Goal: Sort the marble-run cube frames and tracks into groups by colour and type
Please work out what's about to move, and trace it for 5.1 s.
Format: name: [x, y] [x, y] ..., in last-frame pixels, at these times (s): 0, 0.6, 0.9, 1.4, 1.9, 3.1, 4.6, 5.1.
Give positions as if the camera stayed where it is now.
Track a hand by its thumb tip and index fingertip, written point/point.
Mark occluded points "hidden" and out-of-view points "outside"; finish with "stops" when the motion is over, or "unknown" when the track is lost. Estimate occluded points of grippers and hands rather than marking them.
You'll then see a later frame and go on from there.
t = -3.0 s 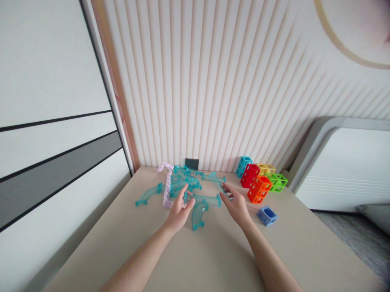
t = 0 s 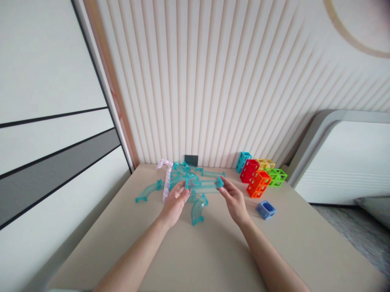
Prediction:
teal straight track: [204, 184] [204, 184] [205, 185] [203, 185] [204, 185] [185, 169] [218, 217] [219, 217]
teal curved track: [197, 209] [197, 209] [197, 209] [197, 209] [197, 209] [199, 209] [209, 187] [209, 187]
left hand: [187, 189]/[187, 182] [190, 191]/[188, 182] [191, 192]/[188, 183] [189, 190]/[187, 182] [188, 193]/[186, 180] [172, 179]/[173, 176] [207, 223]/[205, 206] [207, 223]/[204, 207]
right hand: [220, 187]/[219, 176] [220, 188]/[220, 176] [219, 188]/[219, 176] [219, 189]/[219, 176] [219, 189]/[220, 176] [208, 205]/[200, 197] [220, 172]/[217, 170] [217, 172]/[219, 169]

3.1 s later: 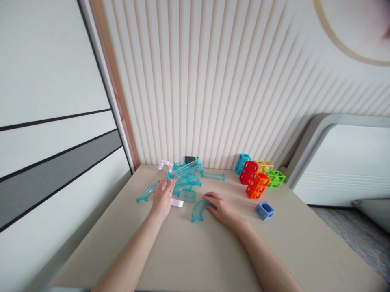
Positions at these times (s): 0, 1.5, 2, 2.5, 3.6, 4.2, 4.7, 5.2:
teal straight track: [185, 170] [218, 217] [219, 218] [218, 217] [215, 219] stops
teal straight track: [213, 176] [213, 176] [210, 171] [209, 175] [214, 180] [212, 185] [210, 189] [212, 180]
teal curved track: [199, 209] [209, 188] stops
left hand: [173, 179]/[174, 177] [207, 223]/[204, 207] [207, 223]/[204, 208] [207, 223]/[205, 208] [200, 227]/[199, 210] stops
right hand: [208, 205]/[200, 198] [220, 174]/[217, 172] [217, 173]/[218, 170] [216, 171]/[218, 168] [218, 179]/[220, 178] unknown

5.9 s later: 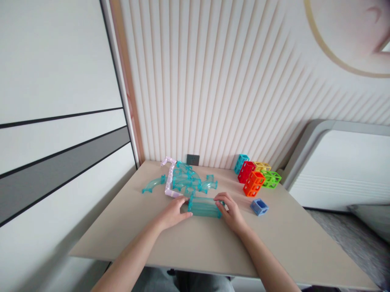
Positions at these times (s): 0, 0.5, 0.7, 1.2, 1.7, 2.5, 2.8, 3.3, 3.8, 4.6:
left hand: [190, 215]/[191, 202] [189, 214]/[188, 194] [189, 210]/[189, 196] [190, 211]/[189, 197] [190, 211]/[189, 200] [189, 212]/[189, 199] [188, 214]/[188, 197] [186, 216]/[186, 201] stops
right hand: [218, 203]/[214, 202] [211, 208]/[208, 205] [211, 208]/[208, 203] [215, 211]/[214, 195] [215, 213]/[214, 203] [216, 212]/[214, 201] [215, 216]/[213, 200] [215, 218]/[213, 207] [214, 218]/[212, 208] [204, 188]/[202, 180]

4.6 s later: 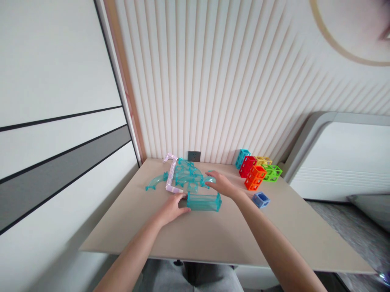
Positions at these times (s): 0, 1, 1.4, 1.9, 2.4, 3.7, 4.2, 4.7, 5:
teal straight track: [191, 178] [189, 174] [190, 171] [192, 167] [195, 163] [195, 156] [193, 154] [222, 161] [225, 173]
right hand: [206, 183]/[204, 175] [200, 173]/[198, 174] [200, 171]/[199, 173] [202, 168]/[201, 169] [201, 168]/[202, 166] [203, 161]/[204, 160] [202, 159]/[202, 160] [230, 168]/[228, 171] [238, 176]/[231, 177]

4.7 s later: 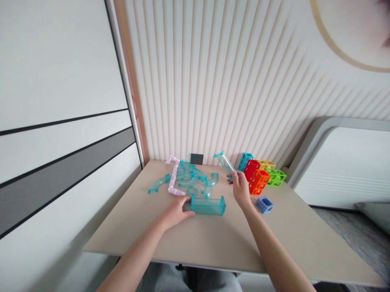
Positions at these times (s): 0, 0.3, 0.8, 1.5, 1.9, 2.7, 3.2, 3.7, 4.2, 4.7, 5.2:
teal straight track: [226, 164] [228, 177] [214, 196] [208, 194] [210, 198] stops
left hand: [192, 213]/[192, 201] [192, 214]/[191, 201] [192, 205]/[190, 186] [194, 201]/[193, 187] [195, 203]/[195, 190] [195, 205]/[193, 190] [195, 204]/[193, 190] [196, 207]/[193, 190] [194, 212]/[192, 194] [194, 212]/[195, 201] [193, 211]/[195, 201]
right hand: [234, 172]/[231, 174] [242, 179]/[234, 181] [228, 186]/[222, 193] [225, 191]/[218, 184] [224, 205]/[221, 192] [223, 206]/[220, 192] [223, 206]/[220, 196] [222, 209]/[219, 196] [221, 216]/[219, 203] [222, 214]/[219, 202] [222, 212]/[220, 204]

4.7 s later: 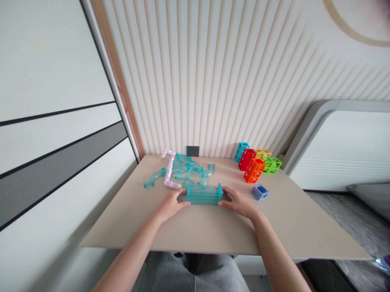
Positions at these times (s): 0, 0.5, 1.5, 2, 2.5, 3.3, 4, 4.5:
teal straight track: [204, 199] [204, 199] [203, 198] [203, 199] [211, 198] [226, 190] stops
teal straight track: [204, 194] [204, 194] [203, 194] [203, 194] [211, 194] [227, 187] stops
teal straight track: [204, 190] [204, 190] [203, 190] [203, 190] [211, 190] [227, 183] stops
left hand: [190, 202]/[191, 192] [189, 202]/[191, 192] [188, 203]/[189, 192] [188, 203]/[189, 193] [195, 204]/[194, 194] [213, 197]/[211, 189] [214, 194]/[211, 187] [205, 188]/[208, 185]
right hand: [218, 203]/[215, 192] [218, 201]/[216, 194] [219, 205]/[216, 193] [217, 205]/[215, 193] [225, 202]/[221, 192] [236, 204]/[240, 195] [231, 199]/[246, 185] [230, 209]/[232, 199]

